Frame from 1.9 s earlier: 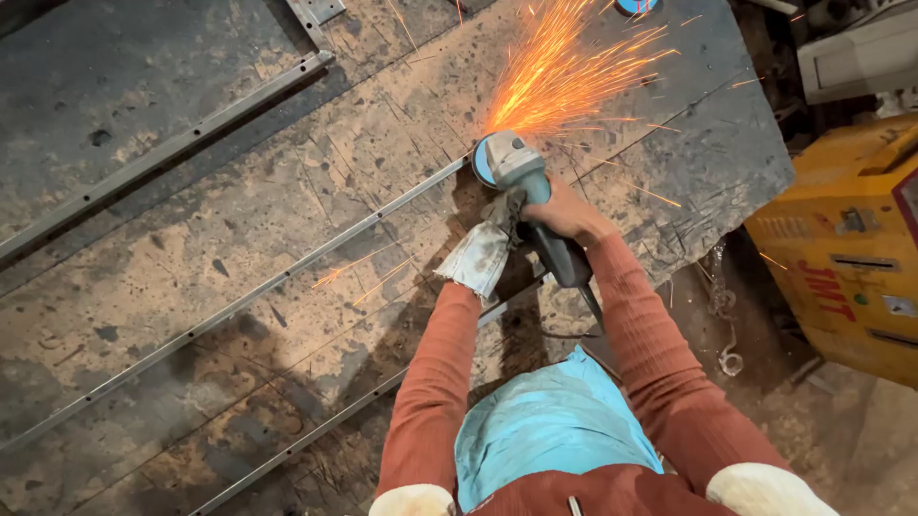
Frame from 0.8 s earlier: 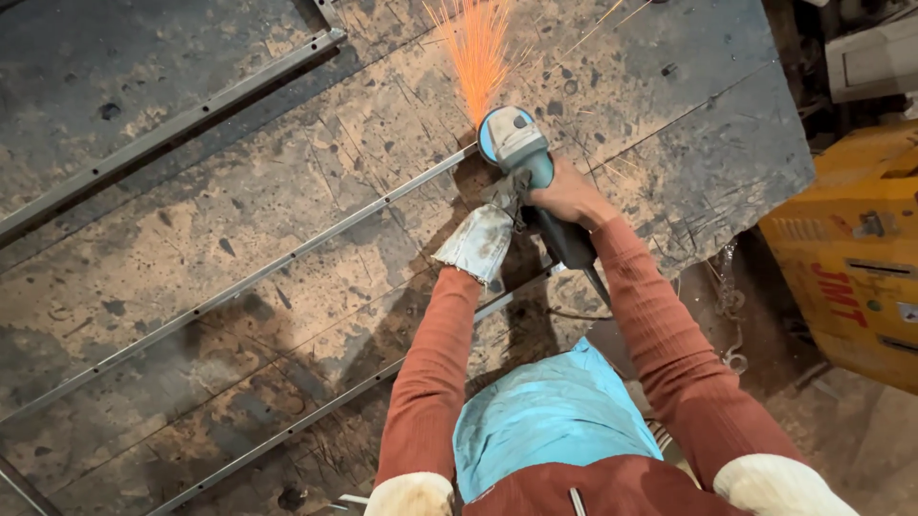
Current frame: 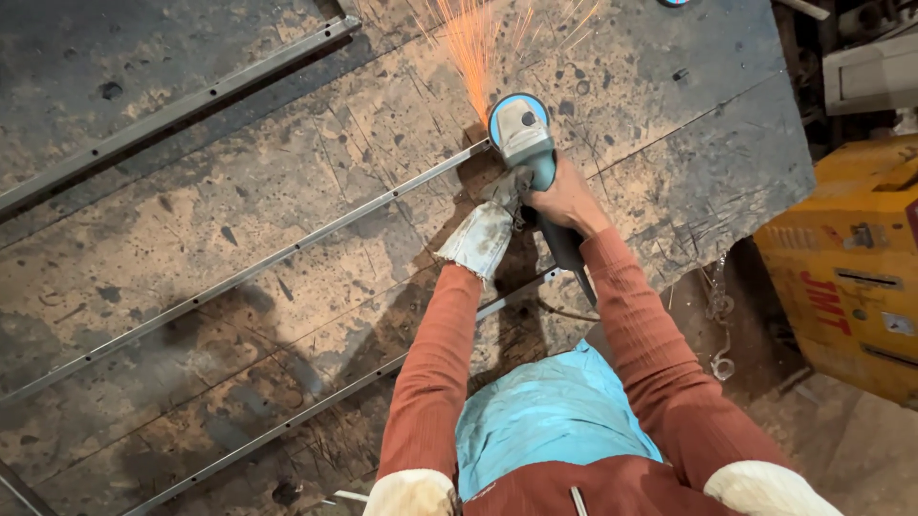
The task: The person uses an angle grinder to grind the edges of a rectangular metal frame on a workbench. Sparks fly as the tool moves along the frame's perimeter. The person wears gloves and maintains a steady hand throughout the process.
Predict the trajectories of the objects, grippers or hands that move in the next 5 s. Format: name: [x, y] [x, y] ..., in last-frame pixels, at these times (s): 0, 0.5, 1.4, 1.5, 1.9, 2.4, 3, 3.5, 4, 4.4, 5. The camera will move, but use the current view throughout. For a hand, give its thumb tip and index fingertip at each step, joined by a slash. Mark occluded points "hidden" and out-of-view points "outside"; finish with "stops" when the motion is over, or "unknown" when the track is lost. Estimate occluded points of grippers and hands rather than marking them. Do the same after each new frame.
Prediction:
angle grinder with blue disc: [538, 169] [540, 182] [462, 230] [464, 230] [472, 227] [511, 279] [595, 316] [580, 320] [573, 327] [561, 329] [544, 332]
left hand: [494, 225]/[499, 216] [490, 229]/[496, 219] [440, 280]/[447, 262] [440, 278]/[447, 260] [446, 275]/[450, 264] [482, 337]/[484, 333] [553, 364]/[558, 361] [552, 370]/[558, 375] [532, 373]/[531, 376] [532, 377]/[536, 382] [511, 382]/[512, 381]
right hand: [516, 185]/[538, 156] [517, 192]/[531, 180] [456, 258]/[462, 215] [459, 257]/[466, 209] [464, 255]/[472, 207] [507, 305]/[505, 272] [590, 345]/[585, 313] [575, 345]/[575, 314] [561, 356]/[571, 309] [551, 358]/[566, 303] [534, 355]/[539, 317]

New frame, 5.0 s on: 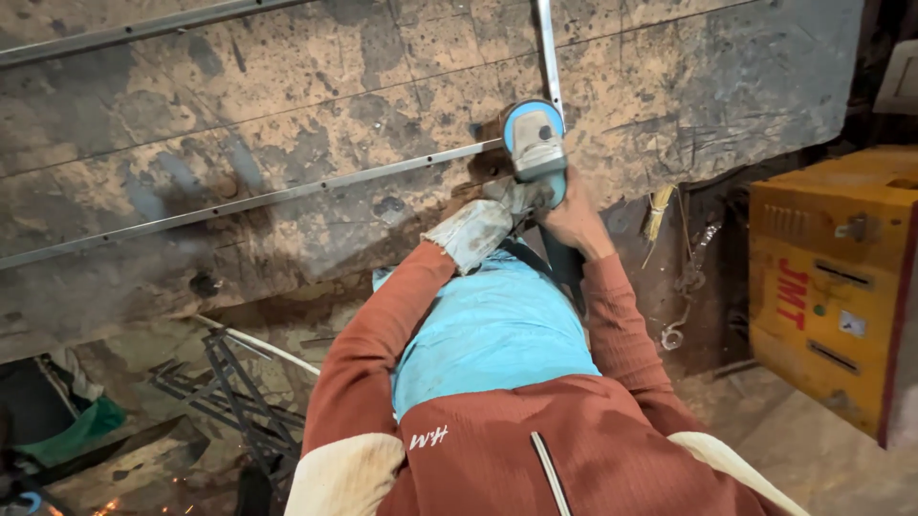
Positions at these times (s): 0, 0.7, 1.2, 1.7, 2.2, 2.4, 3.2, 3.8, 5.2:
angle grinder with blue disc: [546, 182] [525, 192] [521, 188] [501, 186] [498, 191] [493, 196] [511, 199] [425, 204] [537, 197]
left hand: [495, 228]/[496, 229] [476, 233]/[474, 237] [479, 225]/[483, 226] [458, 232]/[456, 235] [453, 240]/[453, 241] [454, 248]/[454, 253] [465, 243]/[466, 248] [403, 261]/[406, 264] [482, 228]/[483, 231]
right hand: [532, 193]/[550, 161] [504, 208]/[531, 167] [504, 212]/[527, 167] [490, 211]/[504, 168] [477, 212]/[501, 174] [478, 224]/[502, 181] [490, 219]/[514, 181] [427, 233]/[435, 190] [517, 213]/[535, 181]

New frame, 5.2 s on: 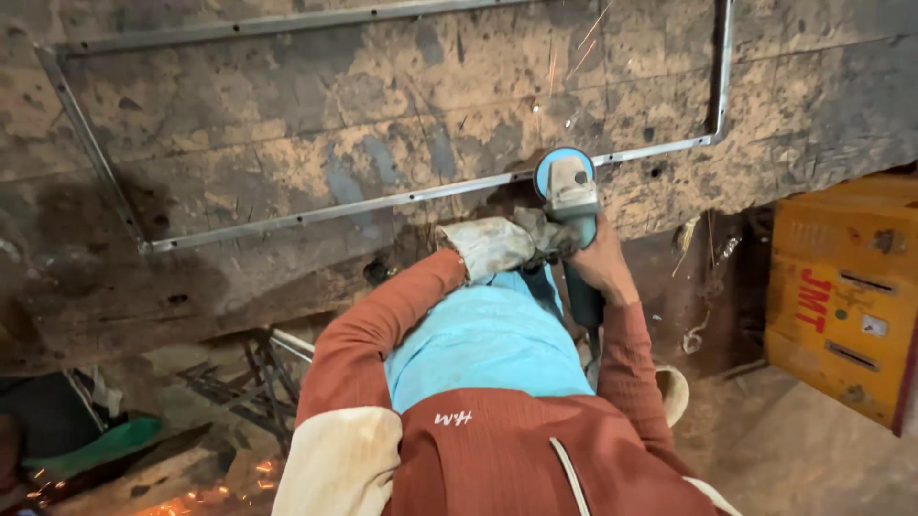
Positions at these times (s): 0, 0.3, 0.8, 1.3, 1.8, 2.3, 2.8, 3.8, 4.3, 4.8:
angle grinder with blue disc: [577, 222] [571, 184] [538, 86] [523, 68] [575, 77] [524, 95] [518, 93] [547, 111] [438, 121] [428, 123]
left hand: [520, 250]/[521, 253] [516, 229]/[518, 232] [488, 154]/[492, 157] unknown
right hand: [558, 237]/[576, 208] [566, 193]/[564, 180] [532, 95]/[531, 83] [515, 89]/[530, 60] [565, 97]/[574, 73] [516, 115]/[531, 88] [508, 116]/[525, 86] [526, 125]/[541, 106] [424, 140]/[443, 105] [413, 147]/[436, 112]

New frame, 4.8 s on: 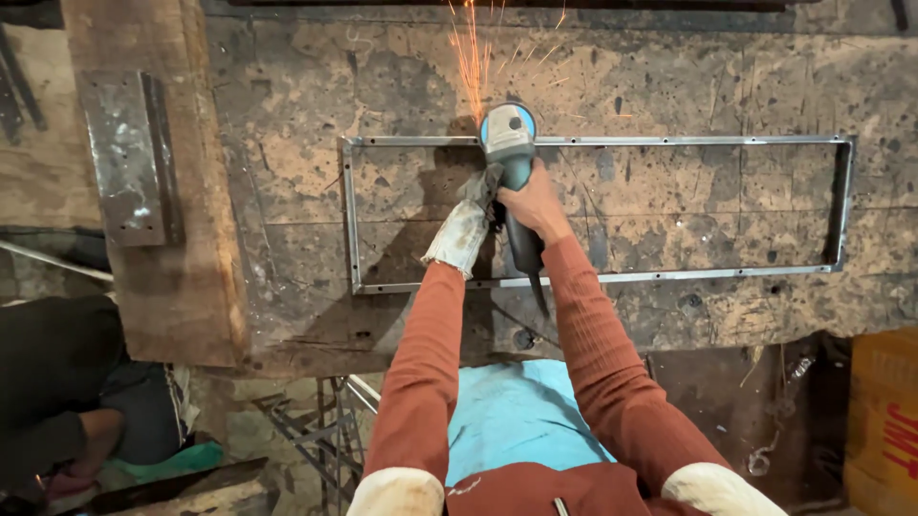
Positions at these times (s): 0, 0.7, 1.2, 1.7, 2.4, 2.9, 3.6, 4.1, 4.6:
angle grinder with blue disc: [514, 169] [483, 177] [457, 169] [461, 170] [539, 221] [573, 259] [541, 245] [561, 246] [526, 253]
left hand: [471, 220]/[470, 204] [455, 225]/[463, 198] [436, 223]/[443, 205] [435, 218]/[441, 207] [496, 274]/[503, 275] [521, 301]/[524, 302] unknown
right hand: [500, 189]/[523, 160] [471, 196]/[484, 166] [441, 186]/[468, 153] [446, 188]/[471, 160] [525, 239]/[534, 212] [559, 271]/[563, 252] [527, 251]/[553, 241] [544, 258]/[564, 239] [513, 273]/[536, 243]

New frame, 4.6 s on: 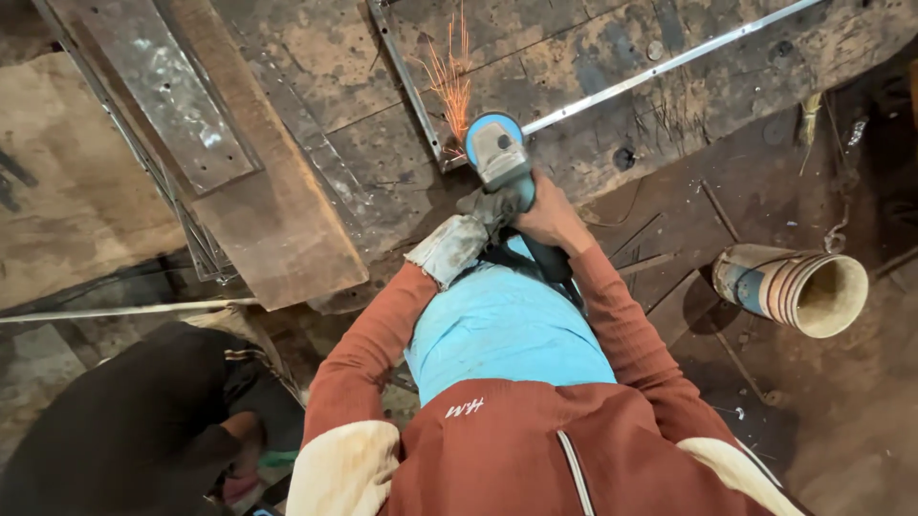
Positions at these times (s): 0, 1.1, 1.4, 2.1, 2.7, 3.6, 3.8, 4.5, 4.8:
angle grinder with blue disc: [514, 185] [507, 200] [500, 211] [498, 211] [518, 204] [507, 210] [507, 209] [507, 202] [504, 197]
right hand: [507, 211]/[522, 169] [495, 224]/[514, 181] [487, 237]/[513, 202] [495, 242]/[514, 201] [508, 232]/[525, 192] [508, 249]/[502, 196] [506, 250]/[500, 195] [503, 238]/[498, 198] [499, 238]/[494, 195]

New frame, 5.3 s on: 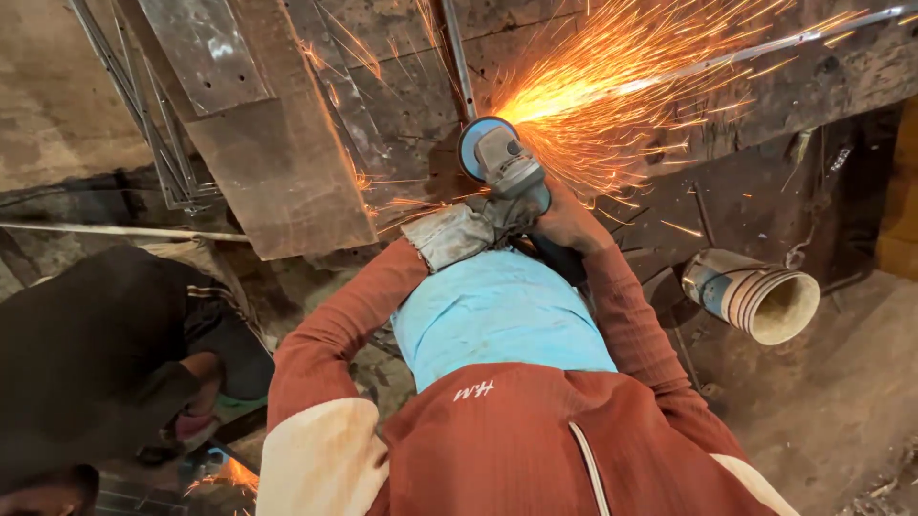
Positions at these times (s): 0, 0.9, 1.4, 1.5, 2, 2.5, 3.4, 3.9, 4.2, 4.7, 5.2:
angle grinder with blue disc: [524, 183] [525, 184] [544, 195] [547, 197] [536, 187] [526, 187] [527, 172] [518, 175] stops
right hand: [510, 220]/[512, 176] [513, 220]/[514, 181] [537, 228]/[534, 198] [544, 238]/[538, 207] [528, 220]/[528, 189] [516, 224]/[514, 187] [527, 204]/[524, 177] [514, 214]/[511, 167] [514, 209]/[512, 173] [508, 204]/[508, 173] [506, 200]/[504, 163]

